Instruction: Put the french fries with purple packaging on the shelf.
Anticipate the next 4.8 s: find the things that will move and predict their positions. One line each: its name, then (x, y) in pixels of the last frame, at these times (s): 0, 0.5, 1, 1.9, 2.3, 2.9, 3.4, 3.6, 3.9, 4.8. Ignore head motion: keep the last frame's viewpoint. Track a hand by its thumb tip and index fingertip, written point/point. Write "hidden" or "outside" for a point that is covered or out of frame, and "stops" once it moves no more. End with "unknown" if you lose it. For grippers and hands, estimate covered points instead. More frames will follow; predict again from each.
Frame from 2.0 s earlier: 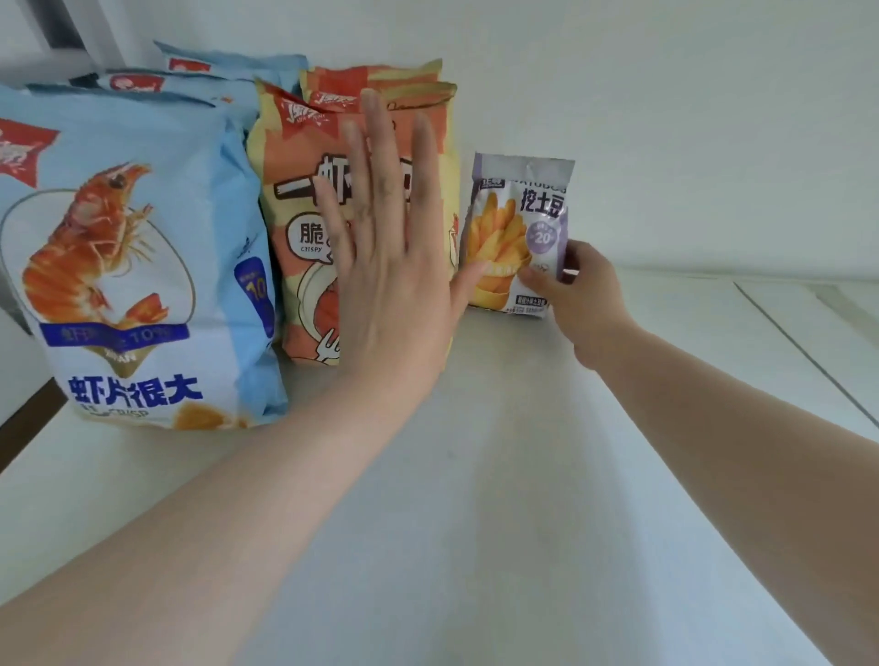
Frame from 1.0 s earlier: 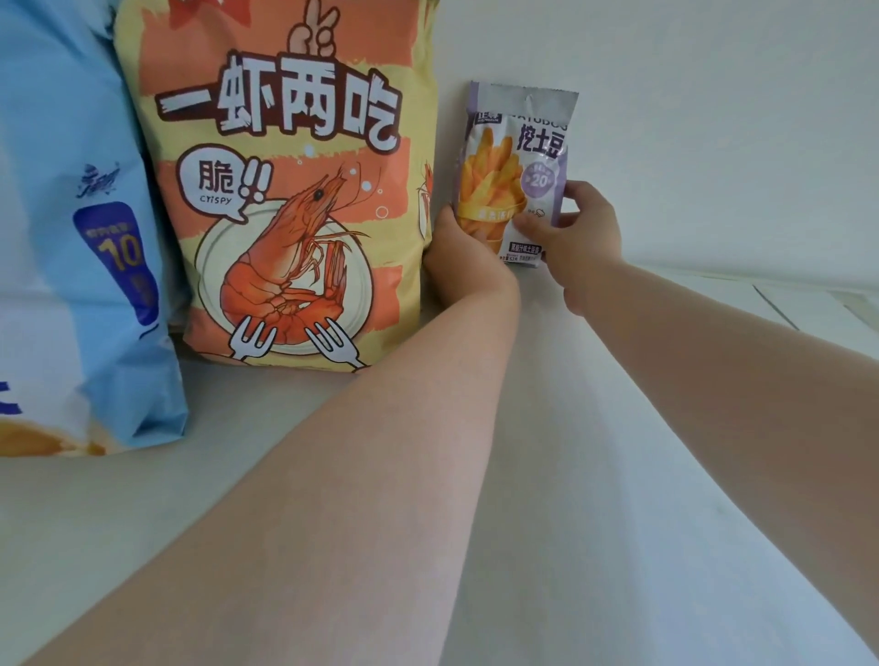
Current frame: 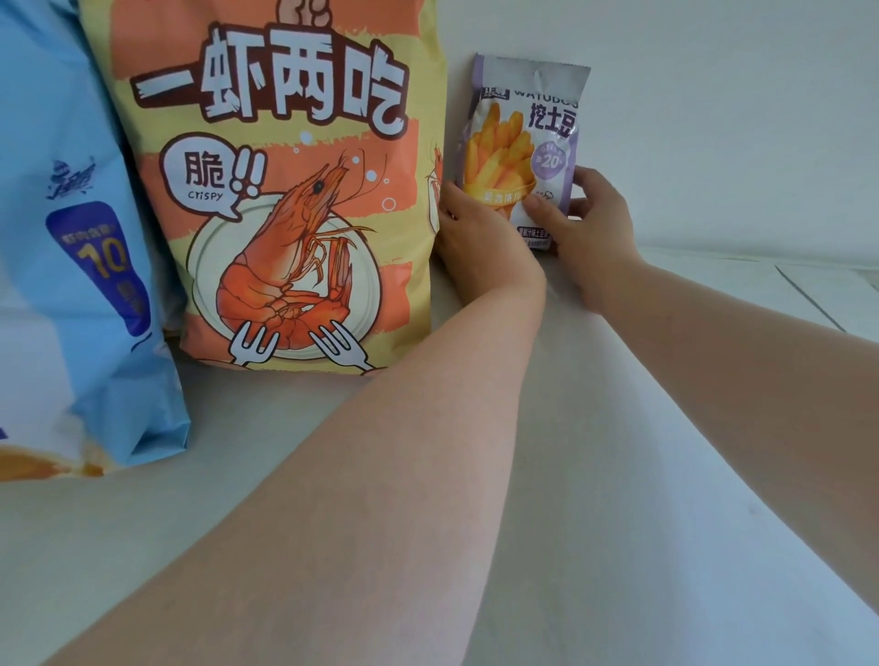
purple french fries bag: (522, 151) (523, 152) (541, 162) stops
left hand: (482, 209)/(435, 181) (495, 204)/(437, 182) (590, 330)/(548, 292) unknown
right hand: (525, 199)/(544, 177) (534, 195)/(573, 171) (636, 310)/(653, 277) unknown

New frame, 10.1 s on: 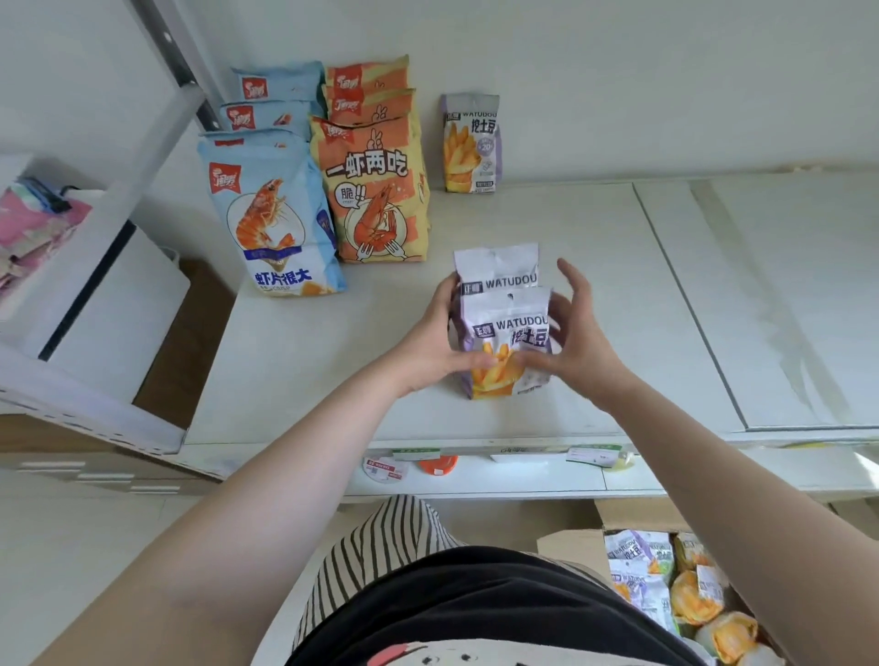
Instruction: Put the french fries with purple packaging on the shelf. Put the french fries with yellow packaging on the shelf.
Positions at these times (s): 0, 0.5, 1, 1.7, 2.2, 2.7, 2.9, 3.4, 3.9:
purple french fries bag: (497, 295) (502, 308) (522, 300) (518, 176) (487, 126) (475, 127) (475, 127) (477, 126) hidden
purple french fries bag: (505, 343) (504, 356) (502, 354) (494, 232) (469, 190) (459, 191) (459, 190) (458, 192) (462, 212)
left hand: (498, 362)/(465, 278) (497, 382)/(474, 299) (508, 322)/(507, 302) (503, 180)/(500, 167) (472, 145)/(476, 129) (471, 149)/(475, 117) (469, 148)/(477, 112) (468, 146)/(477, 108) (471, 149)/(495, 117)
right hand: (511, 356)/(549, 273) (495, 391)/(531, 300) (499, 385)/(528, 311) (487, 264)/(525, 196) (462, 220)/(496, 168) (462, 199)/(490, 156) (465, 202)/(493, 156) (457, 216)/(493, 171) (487, 226)/(518, 195)

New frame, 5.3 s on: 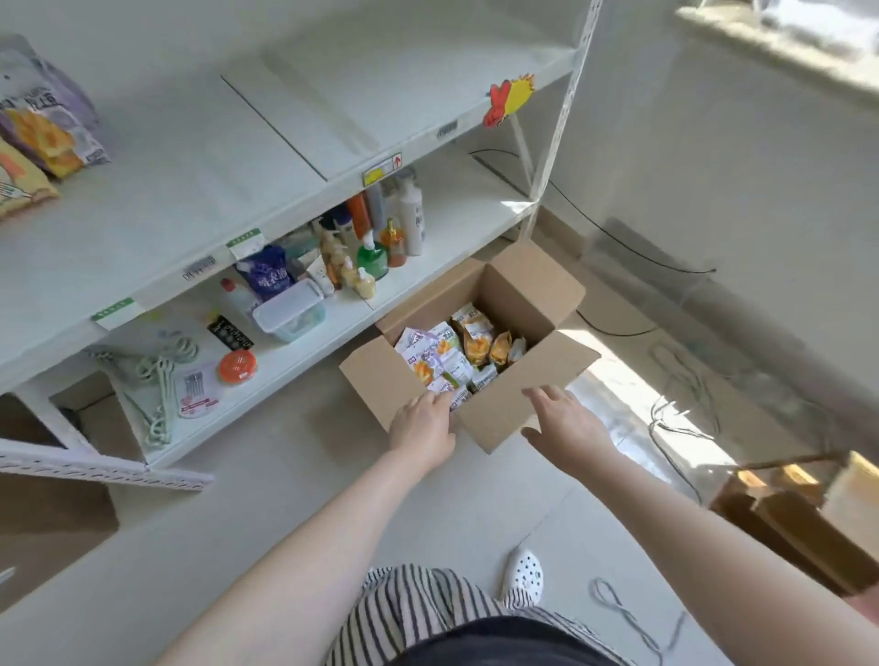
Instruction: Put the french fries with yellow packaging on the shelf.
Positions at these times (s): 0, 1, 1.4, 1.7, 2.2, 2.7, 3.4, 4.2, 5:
purple french fries bag: (423, 360) (423, 360) (423, 360) (423, 360) (425, 354) (457, 342) (469, 332) (478, 330) (480, 256)
purple french fries bag: (415, 342) (415, 342) (415, 342) (415, 342) (415, 342) (414, 342) (436, 335) (443, 340) (425, 283)
left hand: (449, 427)/(449, 391) (449, 337)/(439, 320) (436, 337)/(422, 325) (430, 355)/(411, 344) (417, 349)/(413, 347) (418, 338)/(403, 349) (434, 336)/(415, 334) (445, 339)/(430, 340) (428, 280)/(410, 279)
right hand: (524, 421)/(524, 379) (511, 285)/(505, 267) (462, 307)/(455, 295) (440, 332)/(438, 322) (438, 349)/(431, 336) (458, 343)/(462, 333) (468, 334)/(473, 327) (475, 331)/(484, 326) (479, 260)/(488, 257)

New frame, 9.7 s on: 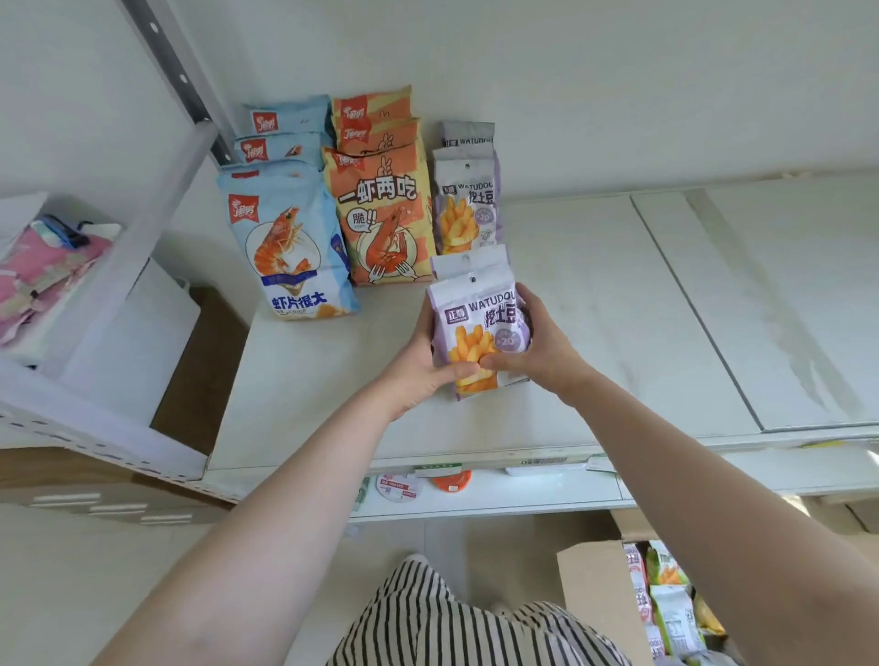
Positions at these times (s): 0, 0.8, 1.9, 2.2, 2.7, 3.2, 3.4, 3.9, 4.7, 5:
purple french fries bag: (479, 332) (492, 275) (480, 257) (483, 255) (482, 246) (483, 245) (481, 251) (476, 263) stops
purple french fries bag: (470, 264) (477, 209) (466, 192) (468, 195) (465, 197) (465, 197) (469, 195) (469, 195) hidden hidden
left hand: (484, 368)/(450, 300) (476, 284)/(463, 254) (466, 296)/(452, 252) (464, 292)/(433, 243) (496, 293)/(464, 231) (492, 294)/(468, 232) (481, 297)/(470, 242) (559, 528)/(577, 485) outside outside
right hand: (484, 372)/(509, 296) (488, 297)/(513, 255) (474, 270)/(491, 235) (471, 277)/(497, 232) (496, 259)/(503, 232) (496, 261)/(501, 236) (511, 274)/(524, 248) (627, 537)/(640, 491) outside outside

